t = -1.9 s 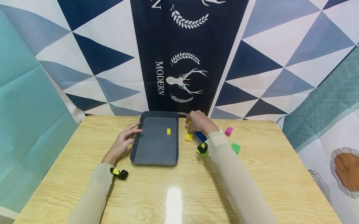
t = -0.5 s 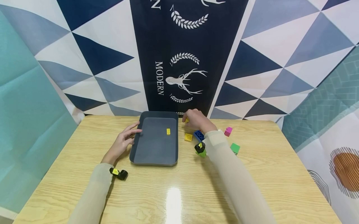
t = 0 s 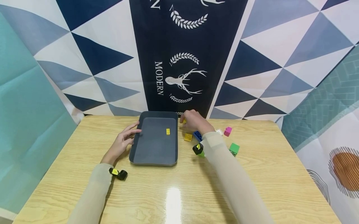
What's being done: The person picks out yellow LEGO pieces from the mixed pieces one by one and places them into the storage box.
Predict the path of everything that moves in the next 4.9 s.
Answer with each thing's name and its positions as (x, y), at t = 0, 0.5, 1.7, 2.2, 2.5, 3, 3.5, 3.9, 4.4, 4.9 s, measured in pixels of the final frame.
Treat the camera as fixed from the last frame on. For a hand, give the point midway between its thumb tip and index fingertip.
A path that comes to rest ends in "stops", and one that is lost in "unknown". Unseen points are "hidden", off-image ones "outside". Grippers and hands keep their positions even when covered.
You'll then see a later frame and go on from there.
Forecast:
yellow sloped LEGO brick: (185, 121) (182, 122) (175, 126) (171, 127) (168, 128) (165, 130) (162, 129) (162, 132) (163, 136) (162, 141)
right hand: (188, 125) (185, 125) (179, 128) (175, 131) (172, 132) (169, 133) (167, 133) (167, 134) (168, 140) (167, 144)

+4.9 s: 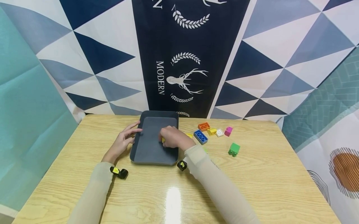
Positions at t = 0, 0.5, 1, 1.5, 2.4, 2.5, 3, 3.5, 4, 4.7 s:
right hand: (167, 144) (167, 146) (167, 147) (167, 147) (164, 147) (164, 148) (164, 148) (163, 143) (163, 139) (161, 137)

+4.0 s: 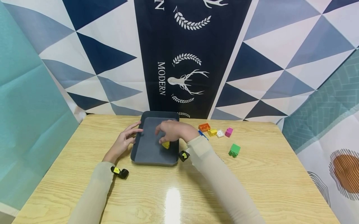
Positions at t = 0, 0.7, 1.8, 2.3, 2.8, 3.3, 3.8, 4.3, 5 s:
right hand: (163, 139) (161, 138) (170, 135) (177, 134) (183, 133) (188, 130) (189, 131) (189, 135) (189, 140)

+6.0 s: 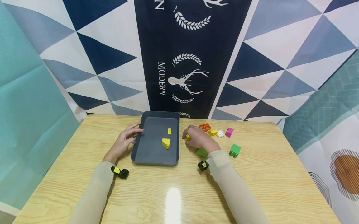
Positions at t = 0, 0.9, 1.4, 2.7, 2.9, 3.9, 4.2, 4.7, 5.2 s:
flat yellow square LEGO brick: (187, 137) (187, 137) (187, 137) (185, 136) (185, 134) (184, 128) (183, 125) (183, 124) (180, 125)
right hand: (190, 142) (191, 141) (190, 141) (188, 140) (189, 138) (188, 131) (187, 128) (187, 128) (184, 129)

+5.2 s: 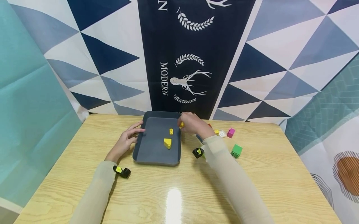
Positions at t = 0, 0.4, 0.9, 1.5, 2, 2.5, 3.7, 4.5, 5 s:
flat yellow square LEGO brick: (182, 125) (179, 125) (176, 125) (170, 127) (165, 127) (163, 127) (161, 126) (160, 130) (160, 131)
right hand: (186, 129) (183, 129) (179, 129) (174, 130) (169, 131) (166, 131) (163, 128) (164, 132) (164, 133)

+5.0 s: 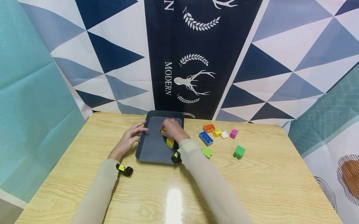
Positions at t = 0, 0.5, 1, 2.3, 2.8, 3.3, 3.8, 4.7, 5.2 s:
right hand: (167, 132) (167, 133) (167, 133) (166, 134) (168, 133) (167, 132) (168, 129) (174, 127) (180, 126)

